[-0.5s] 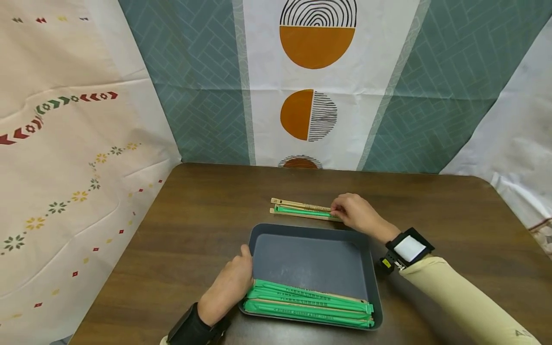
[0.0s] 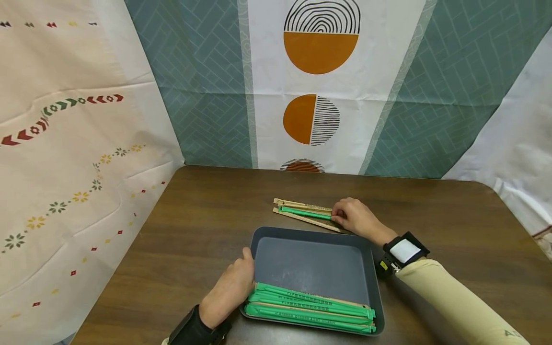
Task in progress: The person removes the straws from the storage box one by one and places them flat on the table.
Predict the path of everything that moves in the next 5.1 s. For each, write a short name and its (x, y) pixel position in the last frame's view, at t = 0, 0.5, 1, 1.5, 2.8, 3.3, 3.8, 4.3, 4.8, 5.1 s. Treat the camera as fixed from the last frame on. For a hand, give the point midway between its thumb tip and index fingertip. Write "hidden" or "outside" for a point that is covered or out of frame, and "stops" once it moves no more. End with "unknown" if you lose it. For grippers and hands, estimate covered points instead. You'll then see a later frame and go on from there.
brown paper-wrapped straw: hidden hidden (307, 293) (305, 270) (320, 221) stops
green paper-wrapped straw: hidden hidden hidden hidden hidden (309, 293) (310, 280) (321, 220) (322, 215) (321, 215)

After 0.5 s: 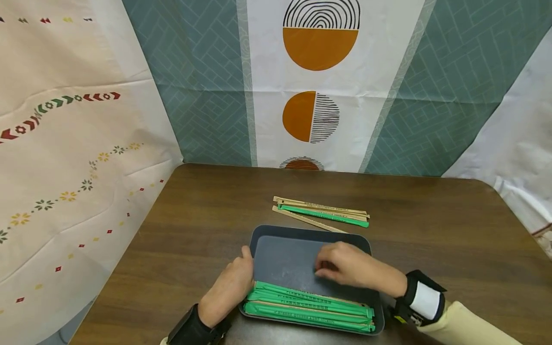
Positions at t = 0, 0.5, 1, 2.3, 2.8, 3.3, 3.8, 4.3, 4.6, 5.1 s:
brown paper-wrapped straw: hidden (307, 292) (305, 269) (320, 220) stops
green paper-wrapped straw: hidden hidden hidden hidden (309, 292) (310, 278) (321, 218) stops

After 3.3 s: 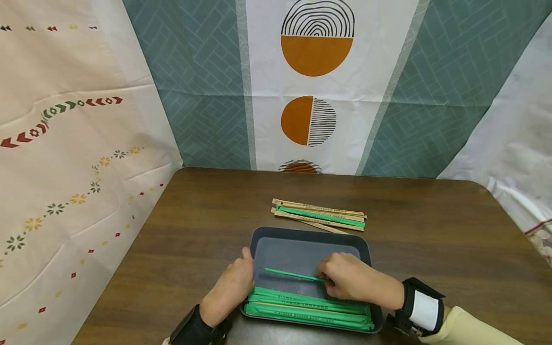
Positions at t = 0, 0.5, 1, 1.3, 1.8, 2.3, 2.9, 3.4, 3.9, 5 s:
green paper-wrapped straw: (309, 278) (319, 219) (320, 214) (319, 215) (321, 215) (321, 215) (321, 215) (321, 215) hidden hidden
green paper-wrapped straw: hidden hidden hidden hidden hidden (307, 298) (307, 284) (312, 230) (318, 215) (321, 213)
right hand: (325, 284) (329, 227) (333, 218) (328, 220) (323, 231) (319, 306) (328, 288) (329, 238) (325, 216) (318, 300)

